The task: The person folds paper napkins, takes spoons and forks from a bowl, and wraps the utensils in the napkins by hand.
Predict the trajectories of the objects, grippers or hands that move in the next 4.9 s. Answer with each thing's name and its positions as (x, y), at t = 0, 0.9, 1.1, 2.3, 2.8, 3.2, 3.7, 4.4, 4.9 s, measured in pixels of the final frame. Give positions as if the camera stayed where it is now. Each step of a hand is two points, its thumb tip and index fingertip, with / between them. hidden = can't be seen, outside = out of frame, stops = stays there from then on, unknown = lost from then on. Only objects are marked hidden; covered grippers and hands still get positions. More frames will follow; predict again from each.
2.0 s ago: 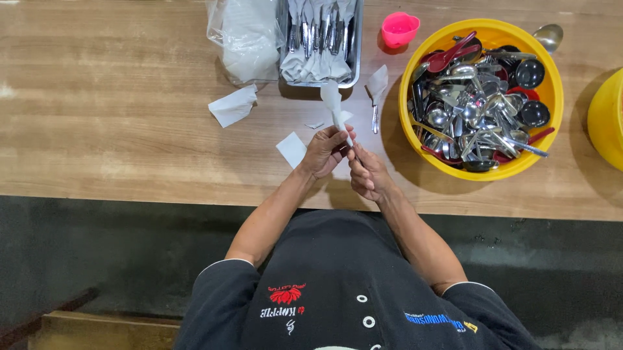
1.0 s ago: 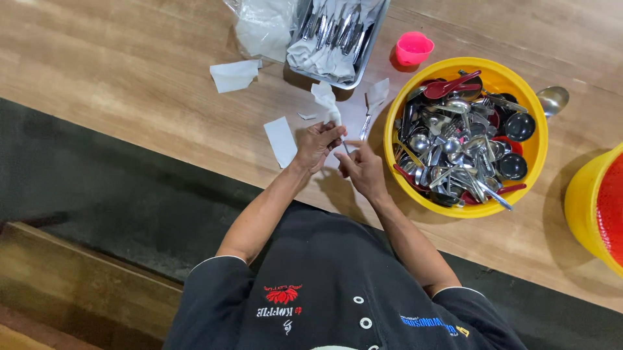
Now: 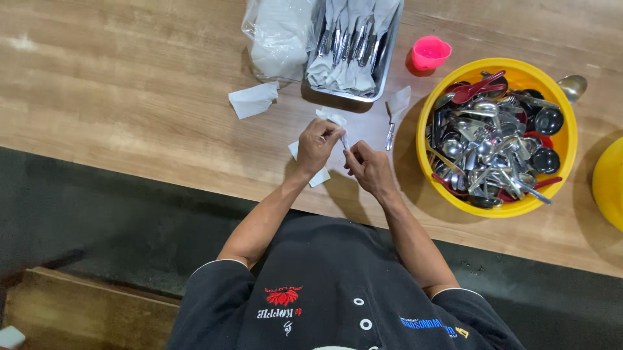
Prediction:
napkin-wrapped cutlery set: (340, 131) (335, 133) (332, 134) (379, 17) (372, 20) hidden hidden hidden hidden
white paper napkin: (315, 175) (315, 175) (315, 175) (315, 175) (315, 175) (308, 131) (302, 138) (310, 124) (293, 138)
left hand: (344, 132)/(336, 132) (326, 128)/(327, 120) (331, 125)/(334, 130) (332, 86)/(333, 79) (299, 140)/(294, 134) (302, 154)/(295, 147) (300, 143)/(299, 135) (311, 140)/(314, 144) (304, 133)/(305, 133)
right hand: (345, 152)/(350, 158) (341, 149)/(340, 156) (337, 149)/(336, 155) (375, 28)/(373, 32) (374, 36)/(377, 38) (318, 157)/(327, 154) (314, 157)/(321, 155) (326, 149)/(334, 147) (314, 157)/(322, 156)

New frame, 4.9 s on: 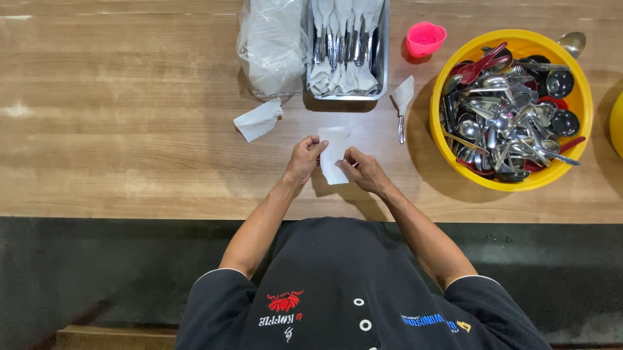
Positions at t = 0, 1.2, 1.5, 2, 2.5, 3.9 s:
white paper napkin: (334, 154) (333, 167) (334, 163) (341, 124) (345, 144) (331, 126)
left hand: (324, 141)/(326, 141) (328, 141)/(334, 142) (330, 138)/(327, 128) (332, 137)/(343, 135) (337, 137)/(338, 131) (307, 124)/(304, 121)
right hand: (338, 164)/(346, 162) (351, 139)/(354, 125) (355, 132)/(358, 136) (338, 148)/(341, 137) (347, 139)/(348, 132) (373, 124)/(381, 116)

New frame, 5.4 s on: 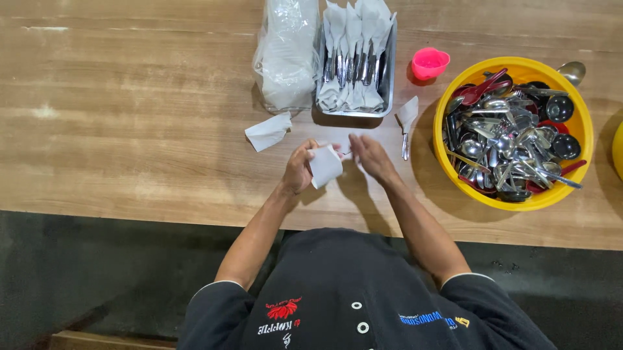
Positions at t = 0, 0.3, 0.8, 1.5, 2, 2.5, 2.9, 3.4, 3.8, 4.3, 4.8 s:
white paper napkin: (325, 165) (334, 149) (356, 141) (347, 130) (346, 141) (358, 141) (359, 138) (355, 122) (351, 137) (352, 143) (359, 143)
left hand: (312, 155)/(314, 153) (321, 148)/(323, 146) (331, 154)/(331, 148) (346, 135)/(340, 128) (347, 132)/(349, 129) (336, 134)/(334, 136) (354, 142)/(349, 128) (340, 138)/(339, 131) (330, 131)/(328, 130) (333, 138)/(330, 123) (330, 136)/(321, 132)
right hand: (351, 135)/(352, 148) (354, 142)/(321, 158) (370, 119)/(371, 117) (350, 137)/(355, 129) (350, 143)/(355, 130) (388, 115)/(385, 117) (389, 92)/(391, 96) (374, 126)/(368, 126) (374, 128)/(372, 135) (371, 143)/(380, 120) (385, 141)/(393, 133)

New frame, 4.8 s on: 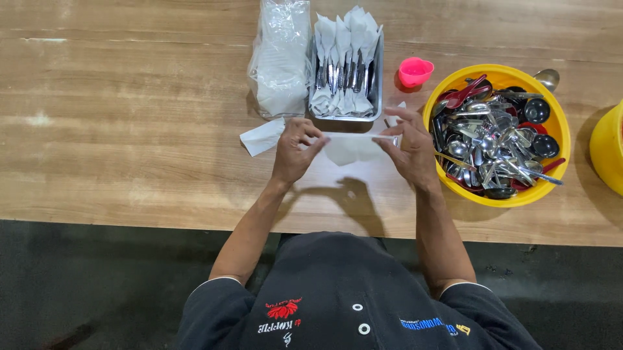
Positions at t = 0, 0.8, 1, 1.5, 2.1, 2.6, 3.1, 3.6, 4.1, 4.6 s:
white paper napkin: (352, 145) (349, 130) (347, 126) (351, 124) (363, 125) (367, 127) (367, 127) (374, 134) (369, 133) (368, 128)
left hand: (323, 139)/(315, 135) (334, 148)/(338, 134) (335, 147)/(335, 133) (336, 147)/(328, 125) (344, 152)/(345, 154) (346, 151)/(341, 151) (348, 152)/(340, 156) (351, 155)/(341, 147) (364, 149)/(368, 140) (364, 145)/(366, 131)
right hand: (376, 141)/(384, 134) (355, 165)/(351, 157) (358, 164)/(355, 152) (361, 151)/(363, 150) (365, 152)/(370, 153) (367, 150)/(377, 153) (367, 149)/(380, 151) (365, 151)/(366, 145) (373, 149)/(377, 141) (398, 141)/(396, 139)

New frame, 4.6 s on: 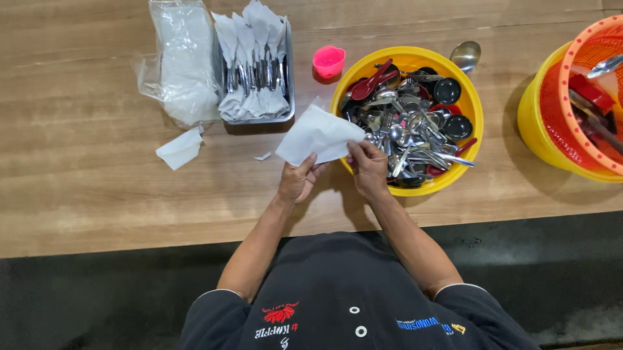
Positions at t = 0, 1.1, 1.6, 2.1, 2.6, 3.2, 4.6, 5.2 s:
white paper napkin: (317, 136) (324, 129) (329, 122) (333, 121) (331, 120) (323, 117) (334, 108) (345, 109)
metal fork: hidden hidden hidden hidden hidden (393, 74) (342, 138) (342, 138)
left hand: (315, 155)/(315, 140) (319, 149)/(317, 138) (323, 140)/(322, 131) (327, 141)/(327, 131) (326, 138)/(324, 128) (320, 135)/(317, 124) (327, 133)/(327, 126) (333, 139)/(341, 134)
right hand: (350, 146)/(349, 143) (384, 102)/(386, 98) (474, 47)/(472, 47) (430, 55)/(428, 62) (401, 65)/(396, 65) (401, 81)/(400, 77) (352, 143)/(347, 141) (350, 142)/(349, 136)

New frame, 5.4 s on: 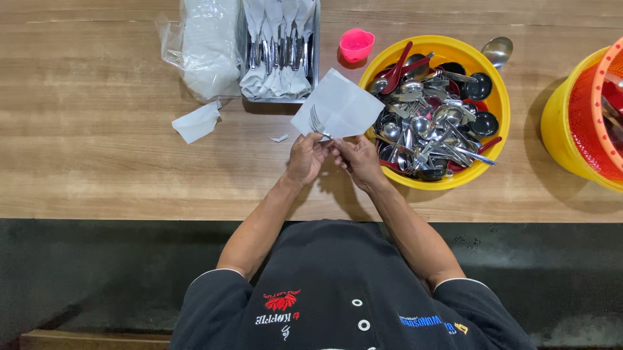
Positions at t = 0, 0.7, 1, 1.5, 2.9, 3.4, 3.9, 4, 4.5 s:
white paper napkin: (338, 106) (339, 105) (341, 101) (346, 102) (316, 114) (325, 105) (336, 102) stops
metal fork: (328, 137) (329, 133) (331, 130) (329, 136) (316, 152) (324, 144) (335, 142) stops
metal spoon: hidden hidden hidden hidden hidden (406, 104) (423, 99) (427, 96) (430, 84)
left hand: (319, 134)/(330, 130) (312, 132)/(321, 127) (311, 137)/(323, 123) (321, 130)/(323, 118) (304, 139)/(306, 133) (312, 128)/(313, 124) (322, 124)/(323, 122) stops
right hand: (339, 140)/(340, 139) (332, 137)/(330, 135) (335, 135)/(333, 134) (333, 139)/(331, 138) (367, 131)/(371, 121) (415, 108)/(419, 105) (454, 111)/(453, 113) (459, 113)/(459, 114) (390, 124)/(407, 108)

